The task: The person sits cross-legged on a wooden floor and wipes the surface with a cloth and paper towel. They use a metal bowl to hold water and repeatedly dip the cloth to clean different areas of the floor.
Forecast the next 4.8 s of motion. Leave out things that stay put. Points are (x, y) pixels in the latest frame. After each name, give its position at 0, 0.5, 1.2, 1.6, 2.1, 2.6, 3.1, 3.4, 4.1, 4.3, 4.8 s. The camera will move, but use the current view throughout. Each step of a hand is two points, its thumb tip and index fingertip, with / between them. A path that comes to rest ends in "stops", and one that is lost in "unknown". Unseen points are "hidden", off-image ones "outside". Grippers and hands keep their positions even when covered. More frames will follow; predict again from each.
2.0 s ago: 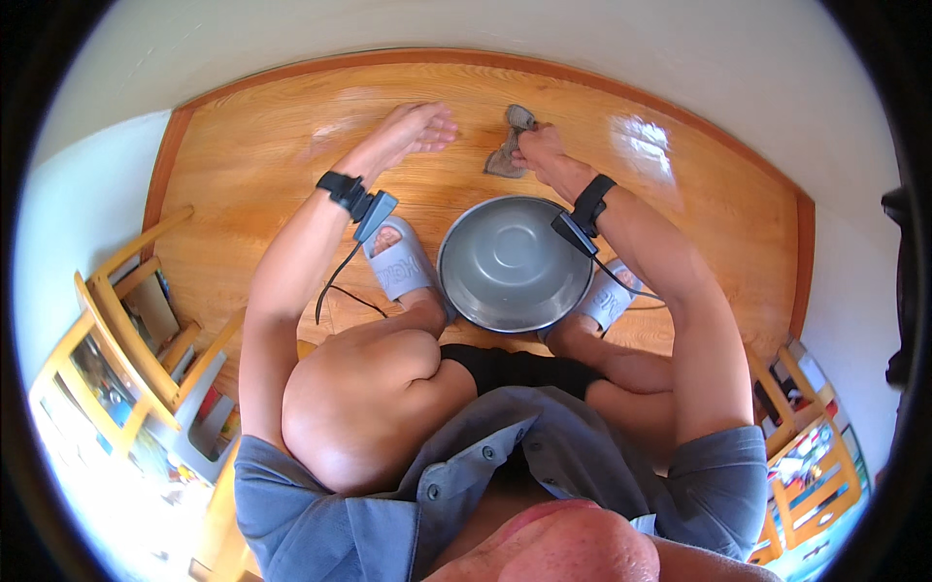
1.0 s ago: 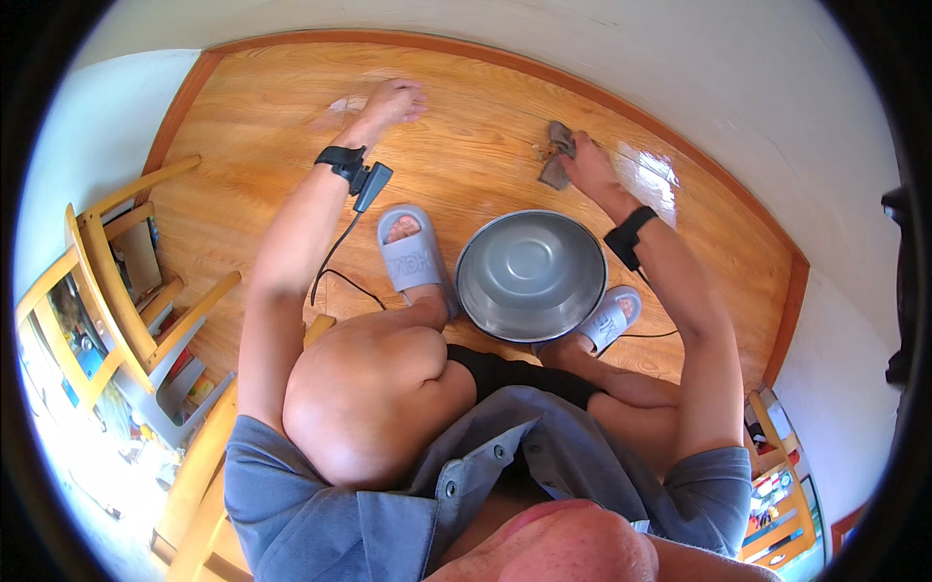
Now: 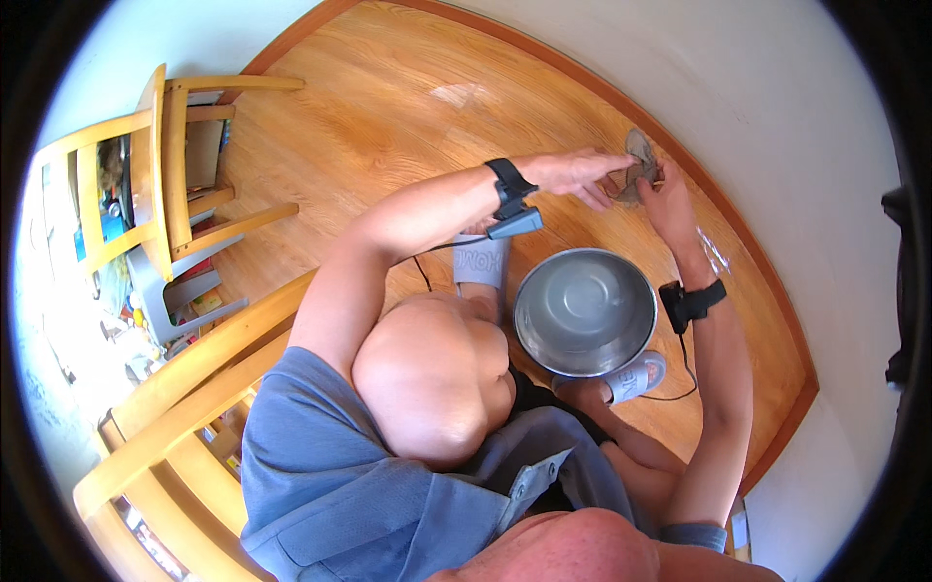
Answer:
gray cloth: (638, 164) (535, 114) (537, 120) (551, 103) (425, 90) (537, 90) (573, 141) (583, 156) (605, 116) (622, 135) (645, 186)
left hand: (629, 158)/(625, 179) (538, 125)/(537, 117) (543, 130)/(545, 122) (553, 103)/(550, 95) (421, 89)/(415, 89) (532, 84)/(528, 76) (572, 135)/(570, 128) (587, 146)/(583, 141) (596, 122)/(591, 102) (619, 141)/(616, 120) (640, 186)/(641, 179)
right hand: (644, 181)/(650, 162) (668, 242)/(668, 230) (712, 332)/(711, 322) (716, 341)/(714, 332) (714, 337)/(715, 327) (711, 340)/(711, 329) (721, 332)/(721, 323) (707, 353)/(706, 345) (693, 360)/(693, 358) stops

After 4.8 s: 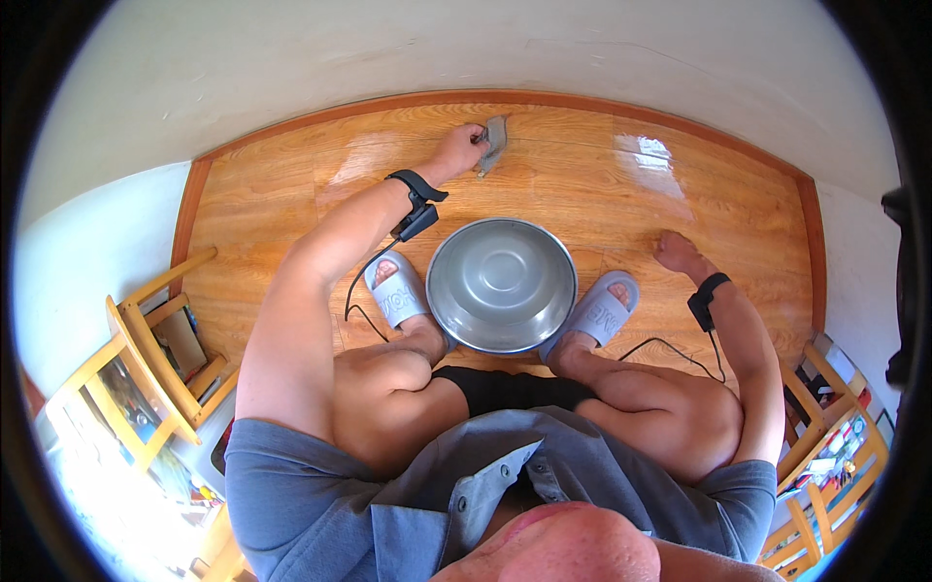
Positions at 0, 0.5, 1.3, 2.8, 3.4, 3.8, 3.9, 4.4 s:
gray cloth: (492, 143) (533, 116) (460, 160) (461, 164) stops
left hand: (486, 146)/(486, 139) (528, 113)/(532, 114) (444, 154)/(456, 155) (457, 166)/(456, 151) (454, 159)/(454, 152) (462, 167)/(462, 161) (464, 170)/(462, 158) (447, 166)/(454, 153)

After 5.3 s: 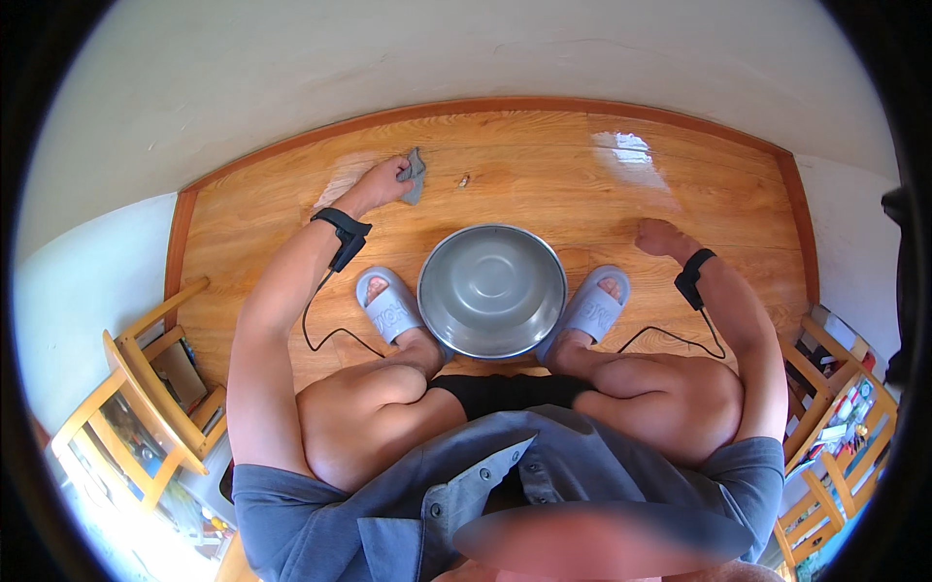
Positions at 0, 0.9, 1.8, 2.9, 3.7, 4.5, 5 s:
blue and white tissue pack: hidden hidden hidden (145, 464) (145, 464) (145, 464) (136, 429)
left hand: (411, 185)/(408, 169) (405, 186)/(404, 173) (407, 189)/(408, 176) (410, 188)/(410, 176) (387, 164)/(375, 141) (197, 249)/(191, 248) (236, 357)/(233, 342)

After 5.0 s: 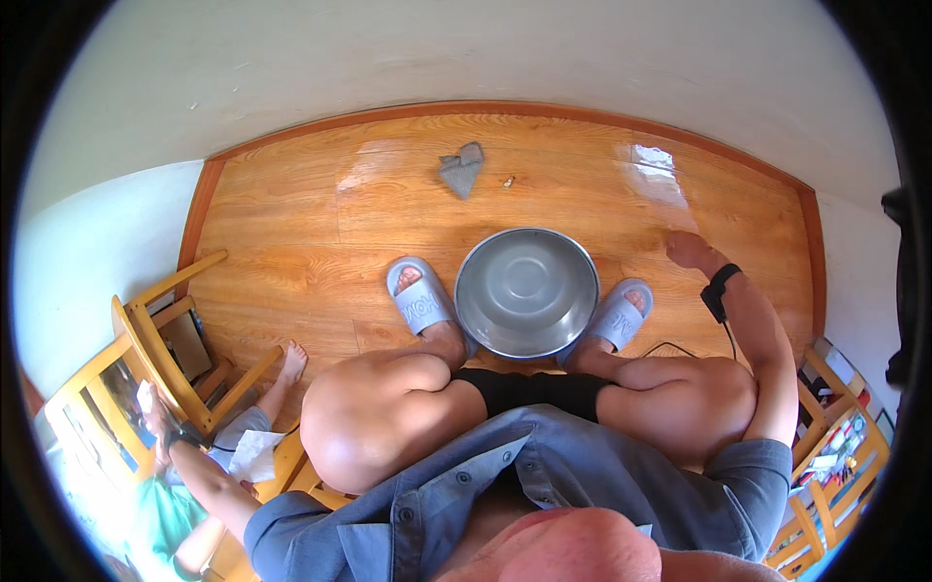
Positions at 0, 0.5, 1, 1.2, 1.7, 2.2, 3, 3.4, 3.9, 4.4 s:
blue and white tissue pack: (147, 399) (149, 405) (144, 394) (138, 394) (129, 287) (621, 233) (611, 268) (605, 255) (591, 234) (586, 231)
white tissue sheet: hidden hidden hidden hidden hidden (510, 141) (588, 196) (592, 194) (600, 180) (612, 179)
left hand: (264, 332)/(262, 316) (431, 434)/(436, 404) (424, 436)/(428, 400) (400, 429)/(397, 389) (126, 329)/(122, 309) (504, 176)/(516, 139) (552, 255)/(526, 163) (541, 235)/(520, 157) (524, 209)/(519, 156) (516, 195)/(516, 156)
right hand: (669, 251)/(674, 254) (665, 236)/(669, 238) (669, 246)/(675, 246) (662, 239)/(665, 237) (640, 208)/(640, 201) (587, 222)/(571, 162) (604, 208)/(592, 201) (595, 209)/(584, 191) (630, 175)/(616, 171) (640, 161)/(612, 146)

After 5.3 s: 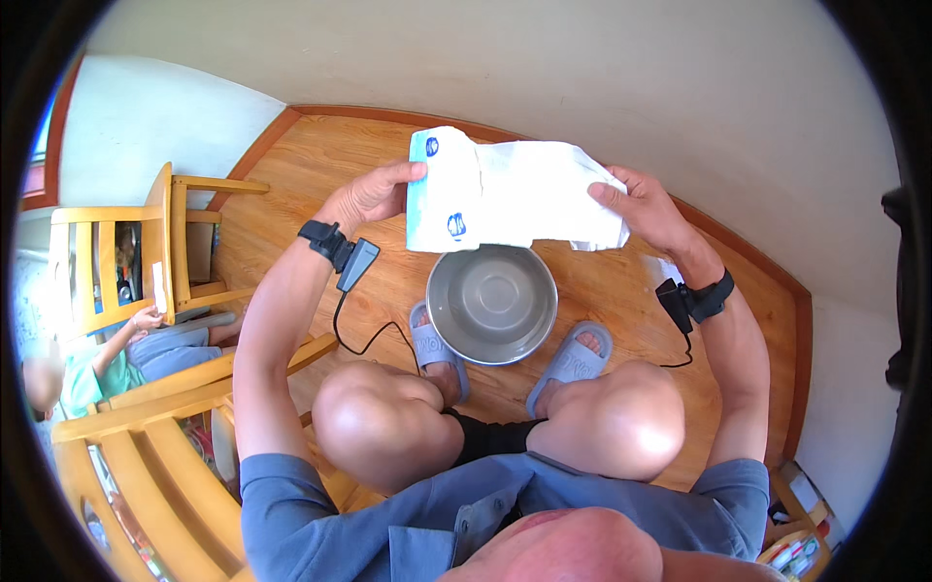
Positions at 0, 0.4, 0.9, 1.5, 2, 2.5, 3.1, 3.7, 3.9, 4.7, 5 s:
blue and white tissue pack: (443, 189) (400, 202) (364, 273) (339, 236) stops
white tissue sheet: (568, 195) (603, 201) (594, 218) (540, 190) (491, 168) (358, 159) (399, 149) (365, 119) (387, 114) (462, 115) (483, 119)
left hand: (426, 166)/(456, 162) (381, 184)/(411, 182) (327, 247)/(347, 243) (478, 200)/(471, 167) (485, 172)/(492, 163) (352, 160)/(355, 161) (425, 156)/(409, 149) (375, 120)/(369, 113) (415, 113)/(403, 107) (482, 122)/(480, 109) (481, 116)/(483, 112)
right hand: (590, 186)/(581, 192) (639, 194)/(637, 186) (605, 199)/(607, 194) (548, 191)/(554, 185) (586, 214)/(581, 203) (611, 248)/(609, 245) (627, 270)/(624, 267) (640, 282)/(637, 278) (645, 291)/(642, 288) (653, 292)/(650, 288) (651, 284)/(647, 279)

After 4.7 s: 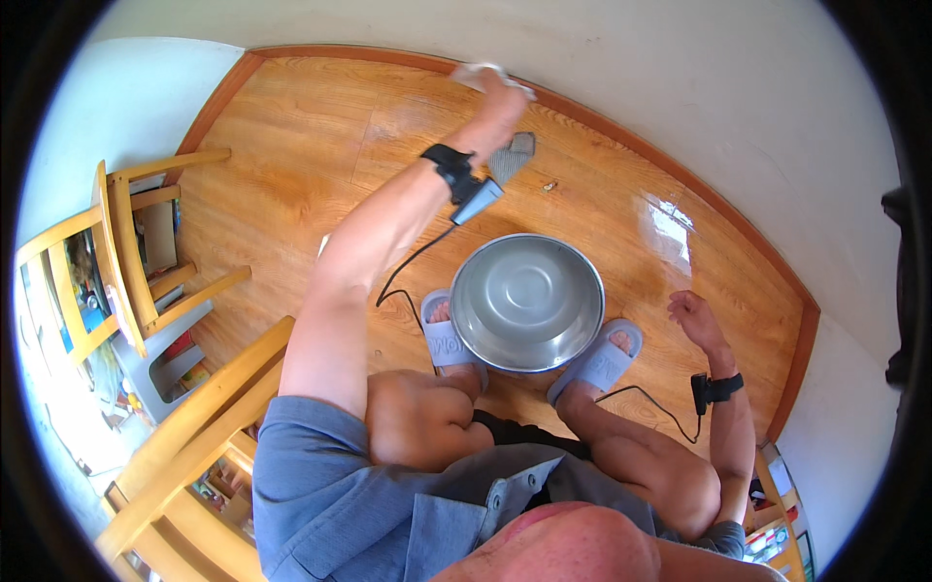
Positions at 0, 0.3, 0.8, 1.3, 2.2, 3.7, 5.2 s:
gray cloth: (513, 156) (513, 156) (513, 156) (513, 156) (697, 289) (659, 228) (432, 137)
white tissue sheet: (492, 79) (523, 90) (447, 64) (408, 127) (445, 144) (610, 166) (587, 154)
left hand: (518, 93)/(515, 74) (521, 86)/(522, 80) (447, 55)/(446, 54) (400, 119)/(405, 112) (445, 146)/(447, 132) (607, 165)/(617, 152) (427, 127)/(430, 118)
right hand: (676, 308)/(672, 300) (676, 300)/(672, 292) (673, 309)/(669, 306) (545, 171)/(537, 148) (702, 291)/(698, 290) (674, 235)/(667, 230) (593, 166)/(587, 142)

